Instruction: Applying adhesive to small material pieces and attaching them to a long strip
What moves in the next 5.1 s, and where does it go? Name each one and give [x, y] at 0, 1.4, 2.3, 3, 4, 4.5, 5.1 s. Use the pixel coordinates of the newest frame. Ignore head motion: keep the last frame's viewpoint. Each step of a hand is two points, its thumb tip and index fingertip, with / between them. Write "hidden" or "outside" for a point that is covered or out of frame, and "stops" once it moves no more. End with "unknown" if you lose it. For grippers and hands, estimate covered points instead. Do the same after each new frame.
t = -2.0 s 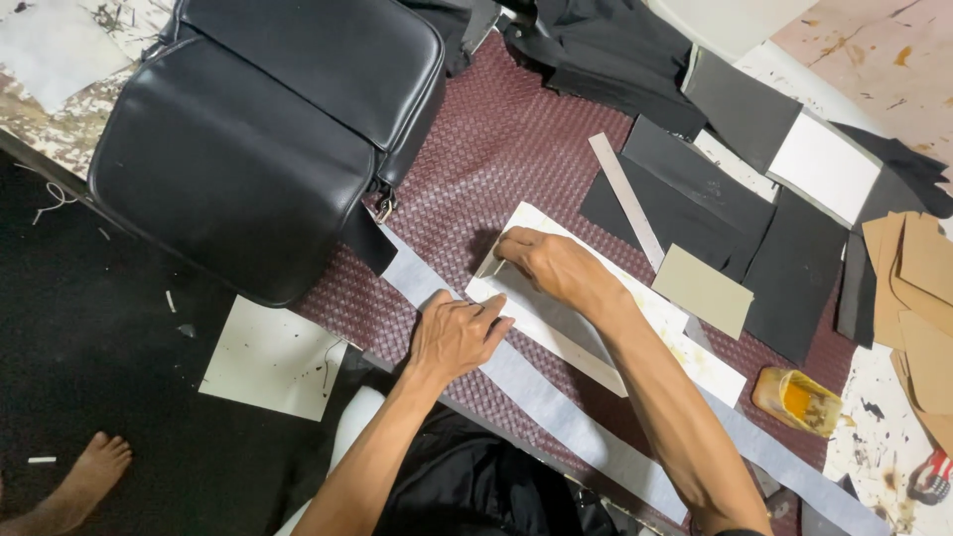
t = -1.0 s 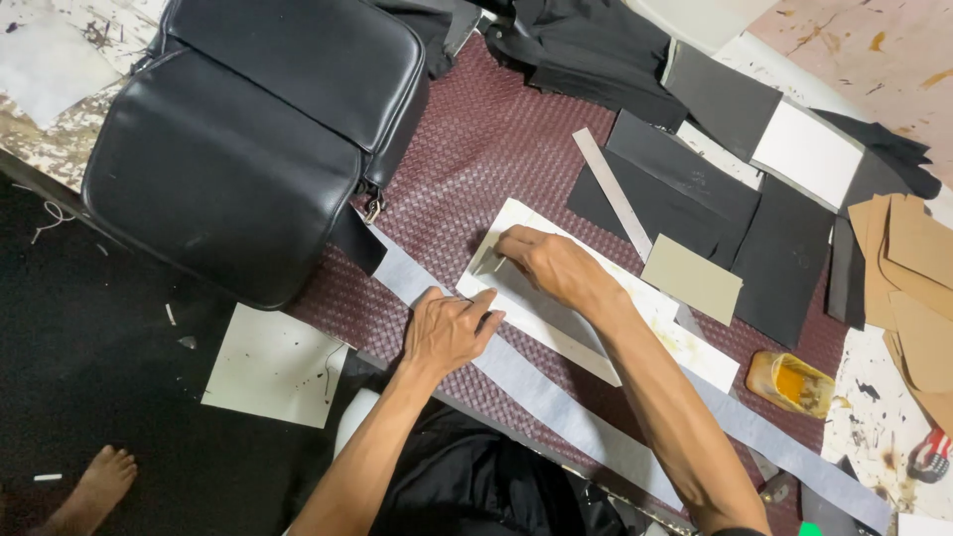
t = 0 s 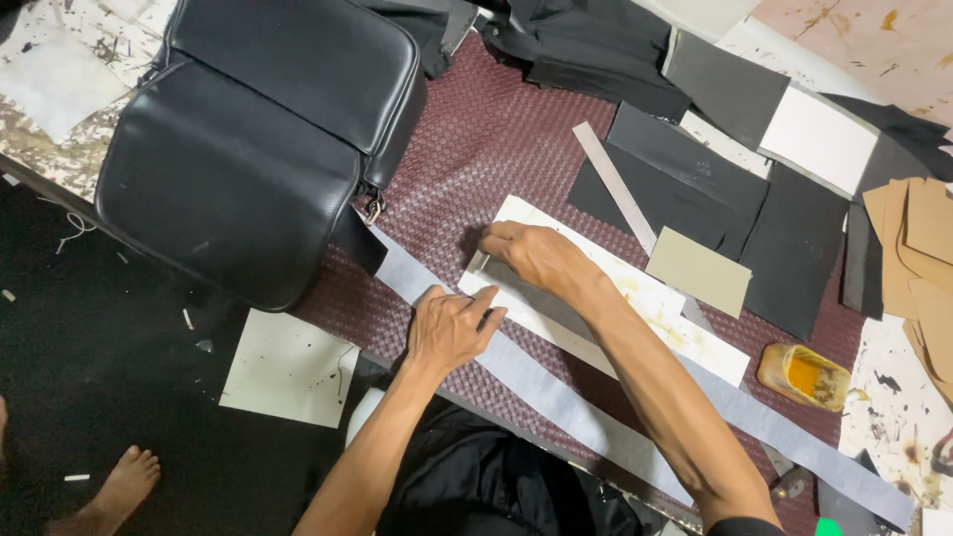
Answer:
small grey-beige glue spreader card: [479, 259] [843, 383] [809, 373] [509, 268] [502, 269] [504, 267] [530, 281]
left hand: [498, 310]/[493, 289] [498, 307]/[493, 291] [467, 264]/[453, 255] [467, 272]/[454, 258] stops
right hand: [499, 253]/[500, 259] [856, 395]/[863, 402] [802, 377]/[805, 370] [531, 264]/[517, 262] [519, 258]/[523, 269] [519, 257]/[525, 268] [542, 272]/[546, 281]

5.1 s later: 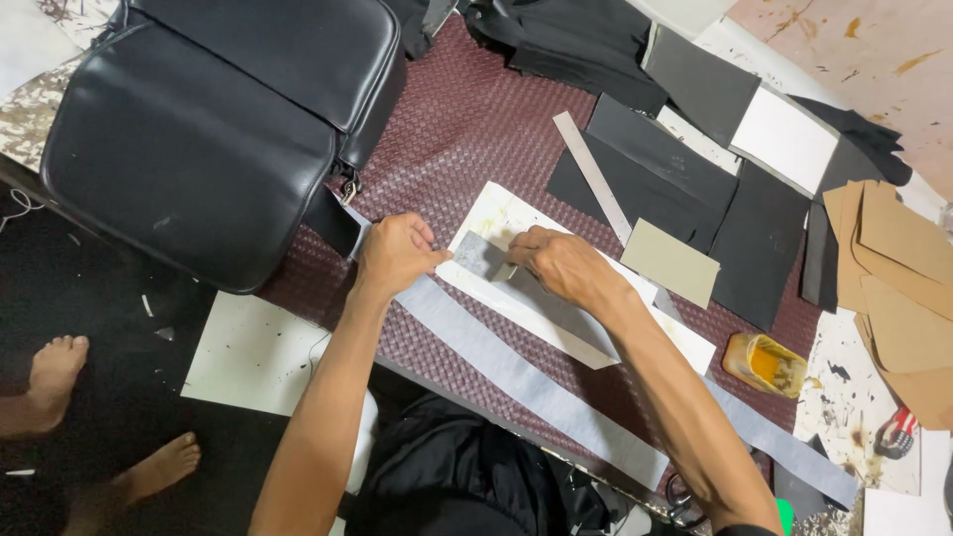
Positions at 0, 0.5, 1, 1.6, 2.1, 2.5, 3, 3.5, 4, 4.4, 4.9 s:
small grey-beige glue spreader card: [506, 268] [502, 257] [484, 263] [527, 283] [650, 275] [809, 368] [781, 357] [816, 389] [797, 400] [588, 290] [514, 276]
right hand: [519, 259]/[523, 269] [519, 254]/[514, 259] [498, 253]/[498, 262] [543, 276]/[537, 283] [663, 288]/[656, 282] [814, 379]/[830, 376] [790, 368]/[793, 365] [828, 403]/[824, 395] [806, 412]/[801, 402] [606, 293]/[599, 283] [513, 266]/[522, 272]

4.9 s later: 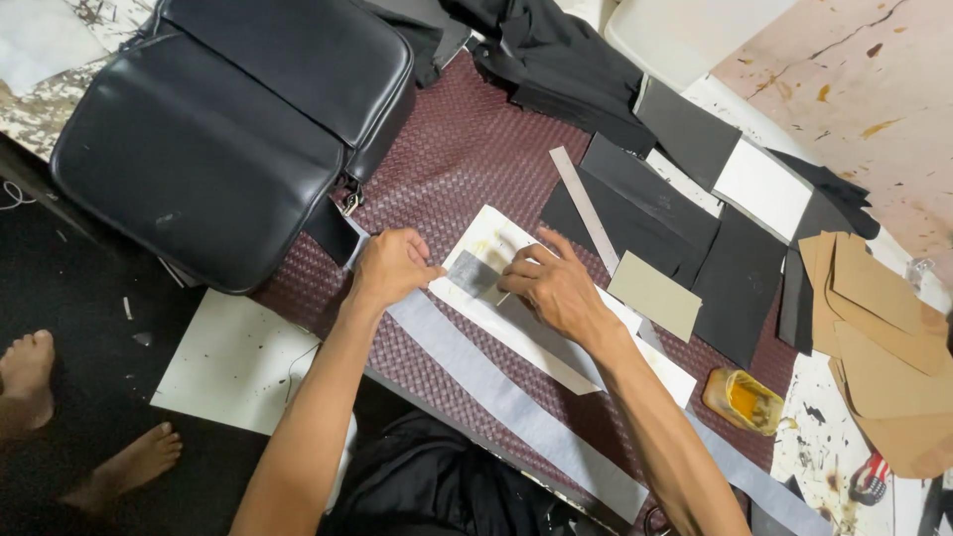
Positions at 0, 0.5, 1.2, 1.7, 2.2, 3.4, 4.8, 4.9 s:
small grey-beige glue spreader card: [505, 295] [499, 295] [490, 283] [524, 314] [513, 311] [525, 312] [762, 394] [774, 400]
right hand: [504, 284]/[513, 291] [502, 286]/[506, 293] [501, 279]/[500, 281] [535, 308]/[528, 309] [531, 310]/[528, 310] [533, 301]/[535, 309] [763, 403]/[774, 395] [781, 411]/[786, 407]

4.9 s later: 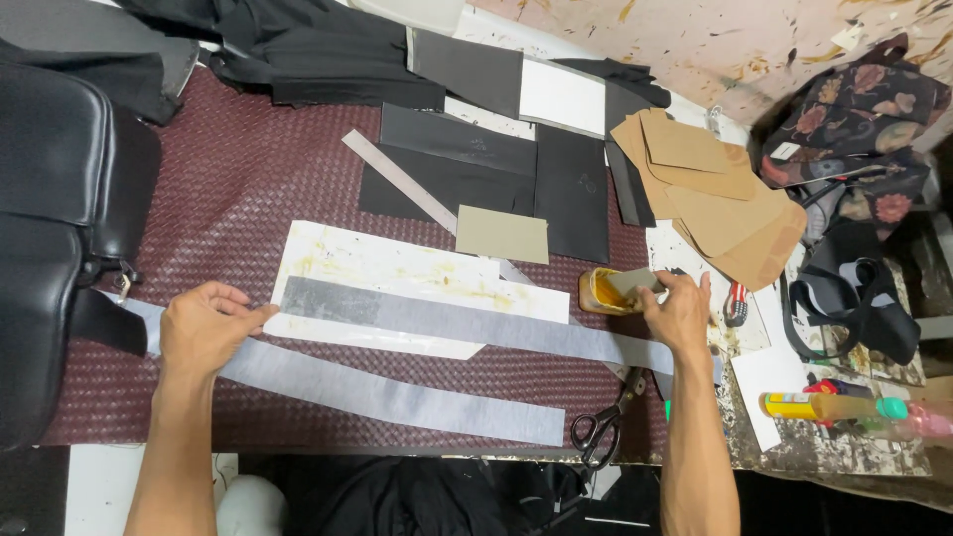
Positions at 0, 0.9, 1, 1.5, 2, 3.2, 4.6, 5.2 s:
small grey-beige glue spreader card: [633, 281] [604, 299] [531, 296] [383, 316] [407, 318] [404, 317] [625, 257] [617, 278]
right hand: [640, 289]/[645, 282] [609, 309]/[610, 297] [542, 303]/[541, 296] [388, 305]/[394, 310] [413, 308]/[422, 309] [407, 308]/[419, 310] [635, 267]/[643, 256] [624, 288]/[633, 272]

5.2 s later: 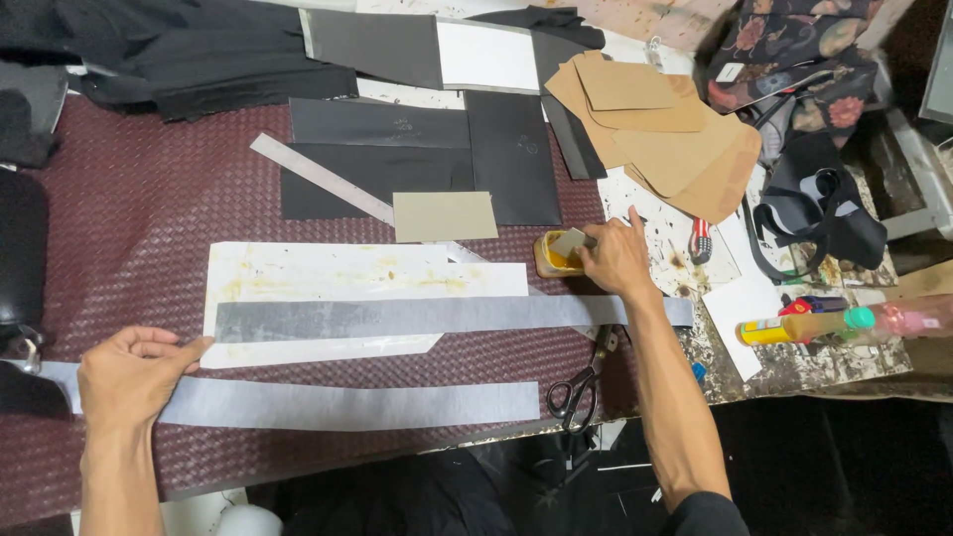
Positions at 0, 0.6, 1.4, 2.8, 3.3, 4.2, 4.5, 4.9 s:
small grey-beige glue spreader card: [570, 241] [612, 271] [368, 321] [333, 326] [340, 329] [354, 324] [345, 327] [356, 299]
left hand: [209, 336]/[180, 346] [211, 336]/[179, 347] [199, 349]/[171, 345] stops
right hand: [578, 250]/[585, 232] [622, 285]/[618, 275] [372, 305]/[378, 310] [328, 315]/[346, 317] [341, 326]/[354, 328] [376, 329]/[376, 323] [360, 332]/[351, 329] [372, 290]/[362, 289]

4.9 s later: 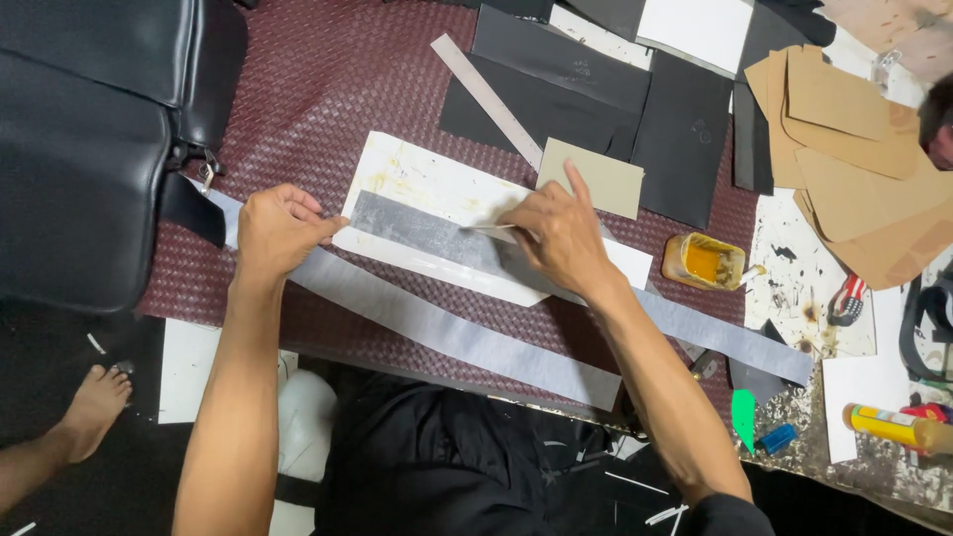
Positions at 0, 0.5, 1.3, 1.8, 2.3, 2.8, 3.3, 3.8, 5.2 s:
small grey-beige glue spreader card: [493, 231] [515, 259] [726, 252] [751, 263] [719, 293] [483, 250] [477, 249] [476, 252] [734, 303]
right hand: [510, 228]/[502, 223] [526, 252]/[527, 256] [739, 262]/[744, 262] [758, 272]/[774, 267] [726, 298]/[718, 292] [480, 254]/[484, 254] [477, 253]/[483, 254] [481, 243]/[489, 252] [740, 313]/[749, 306]

